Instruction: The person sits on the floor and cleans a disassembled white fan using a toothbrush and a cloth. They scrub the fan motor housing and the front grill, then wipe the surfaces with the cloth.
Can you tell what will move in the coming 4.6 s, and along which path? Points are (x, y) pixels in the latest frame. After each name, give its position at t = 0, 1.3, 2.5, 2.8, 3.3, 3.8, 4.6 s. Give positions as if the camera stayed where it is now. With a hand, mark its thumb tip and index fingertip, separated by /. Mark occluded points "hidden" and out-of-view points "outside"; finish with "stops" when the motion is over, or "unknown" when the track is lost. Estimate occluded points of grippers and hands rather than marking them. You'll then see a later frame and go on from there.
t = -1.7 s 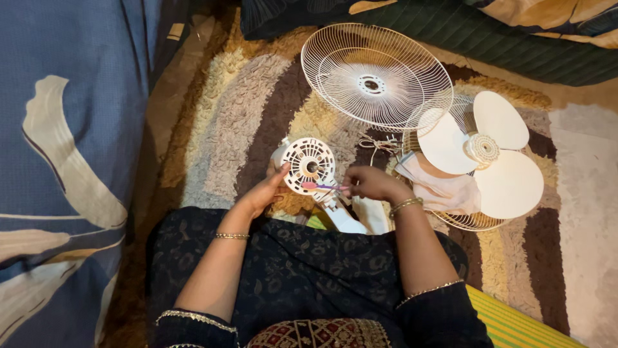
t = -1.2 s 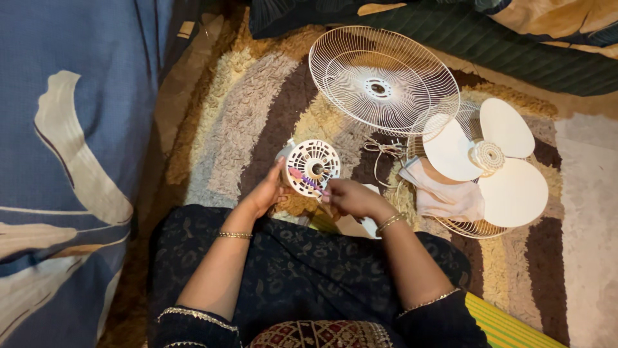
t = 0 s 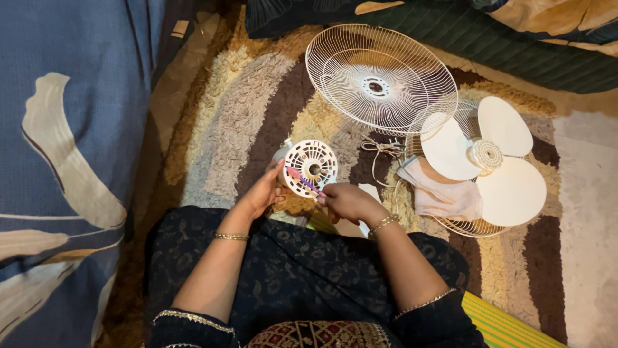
pink and purple toothbrush: (315, 189) (300, 193) (287, 208) (286, 182) (348, 157) (346, 187) (347, 177)
left hand: (282, 161)/(290, 161) (287, 165)/(275, 161) (283, 166)/(281, 159) (279, 163)/(281, 158) (299, 191)/(267, 163) (285, 210)/(262, 174) (328, 179)/(306, 144)
right hand: (320, 197)/(327, 208) (301, 193)/(295, 203) (283, 209)/(281, 218) (289, 193)/(291, 185) (342, 173)/(354, 164) (335, 201)/(347, 184) (344, 180)/(343, 168)

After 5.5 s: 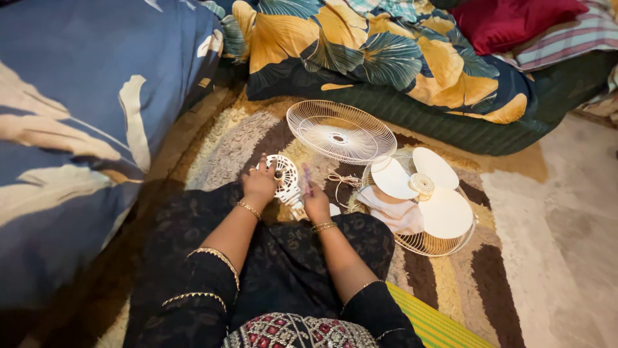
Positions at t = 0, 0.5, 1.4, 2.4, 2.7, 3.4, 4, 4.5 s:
pink and purple toothbrush: (307, 184) (300, 172) (307, 165) (301, 169) (298, 158) (284, 185) (282, 176) (280, 171)
white fan motor housing with stand: (281, 178) (282, 175) (275, 178) (280, 179) (270, 181) (272, 175) (274, 173) (271, 170)
left hand: (280, 183)/(274, 159) (284, 174)/(273, 158) (279, 173)/(265, 157) (276, 170)/(261, 161) (265, 170)/(245, 165) (273, 166)/(253, 154) (278, 162)/(268, 153) (276, 161)/(269, 154)
right hand: (306, 192)/(309, 181) (301, 179)/(299, 174) (306, 180)/(301, 176) (302, 183)/(301, 174) (300, 172)/(301, 161) (289, 191)/(285, 185) (288, 196)/(282, 178) (285, 193)/(282, 176)

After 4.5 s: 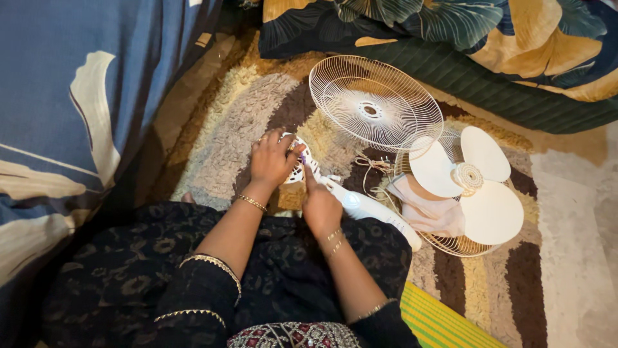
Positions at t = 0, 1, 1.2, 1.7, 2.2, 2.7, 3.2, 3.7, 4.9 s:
pink and purple toothbrush: (305, 163) (310, 169) (311, 171) (308, 175) (310, 186) (313, 173) (312, 176) (317, 178) (328, 178)
white fan motor housing with stand: (295, 159) (295, 164) (296, 164) (295, 161) (297, 160) (297, 161) (299, 164) stops
left hand: (301, 150)/(292, 138) (299, 152)/(289, 136) (296, 153)/(288, 136) (292, 153)/(286, 135) (295, 150)/(283, 131) (294, 149)/(283, 138) (299, 153)/(285, 137) (308, 170)/(288, 135) (287, 196)/(288, 148)
right hand: (311, 192)/(308, 168) (315, 196)/(311, 174) (318, 196)/(311, 174) (314, 198)/(309, 178) (312, 199)/(312, 177) (315, 190)/(313, 175) (315, 194)/(313, 175) (321, 193)/(320, 179) (329, 191)/(330, 178)

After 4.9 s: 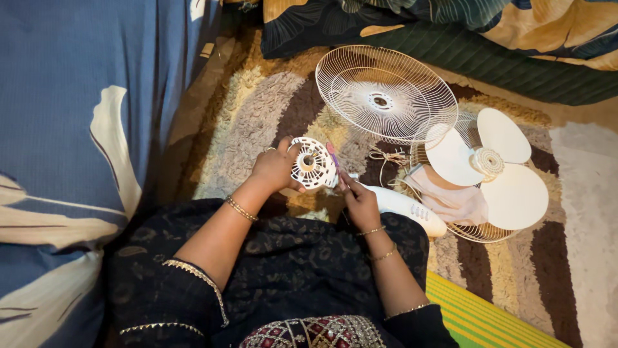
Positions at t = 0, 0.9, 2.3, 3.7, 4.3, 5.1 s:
pink and purple toothbrush: (340, 173) (336, 179) (331, 197) (317, 191) (318, 196) (315, 190)
left hand: (301, 194)/(298, 146) (302, 195)/(301, 144) (304, 195)/(299, 144) (285, 184)/(303, 147) stops
right hand: (342, 186)/(342, 173) (341, 197)/(340, 185) (334, 215)/(334, 202) (323, 210)/(321, 194) (318, 211)/(318, 202) (322, 212)/(319, 197)

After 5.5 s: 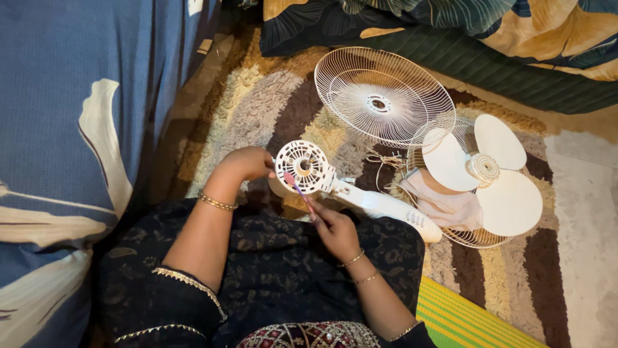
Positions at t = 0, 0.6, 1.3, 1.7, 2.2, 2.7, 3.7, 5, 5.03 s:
pink and purple toothbrush: (305, 200) (309, 192) (323, 194) (327, 191) (339, 189) (334, 194) (346, 187) (329, 193) (332, 193)
left hand: (271, 177)/(270, 170) (292, 173)/(277, 182) (286, 173)/(273, 185) stops
right hand: (311, 218)/(308, 201) (313, 211)/(312, 195) (336, 209)/(328, 194) (349, 206)/(335, 190) (357, 203)/(346, 189) (357, 207)/(345, 191) (365, 202)/(356, 189) (351, 210)/(337, 191) (353, 208)/(341, 190)

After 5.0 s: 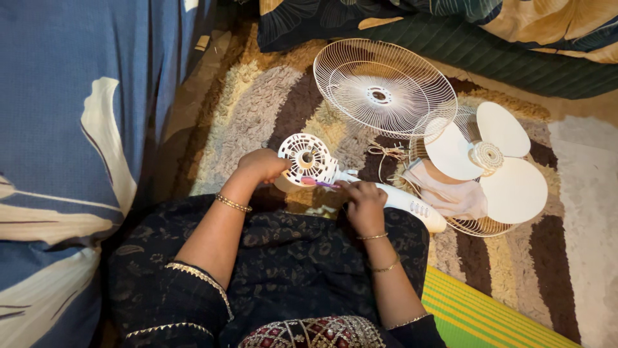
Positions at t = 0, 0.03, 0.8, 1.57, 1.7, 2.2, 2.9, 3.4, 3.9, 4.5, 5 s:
pink and purple toothbrush: (330, 186) (334, 185) (360, 165) (327, 165) (334, 165) (323, 170) (318, 164) (333, 163) (336, 177) (325, 176) (322, 167)
white fan motor housing with stand: (306, 160) (306, 160) (304, 161) (306, 158) (307, 158) (306, 162) (305, 161) (306, 162) (306, 163) (304, 161) (306, 175)
left hand: (286, 166)/(274, 179) (286, 167)/(274, 179) (282, 168)/(273, 140) (309, 184)/(287, 127) (308, 185)/(288, 129) (305, 182)/(287, 135) (306, 177)/(287, 135) (305, 174)/(289, 132) (305, 171)/(284, 133) (297, 199)/(289, 168) (298, 214)/(297, 193)
right hand: (353, 201)/(339, 184) (355, 200)/(342, 182) (353, 179)/(361, 166) (339, 183)/(337, 174) (343, 181)/(342, 172) (335, 184)/(333, 177) (328, 179)/(326, 169) (342, 181)/(341, 170) (343, 196)/(343, 188) (327, 202)/(329, 193) (331, 180)/(323, 166)

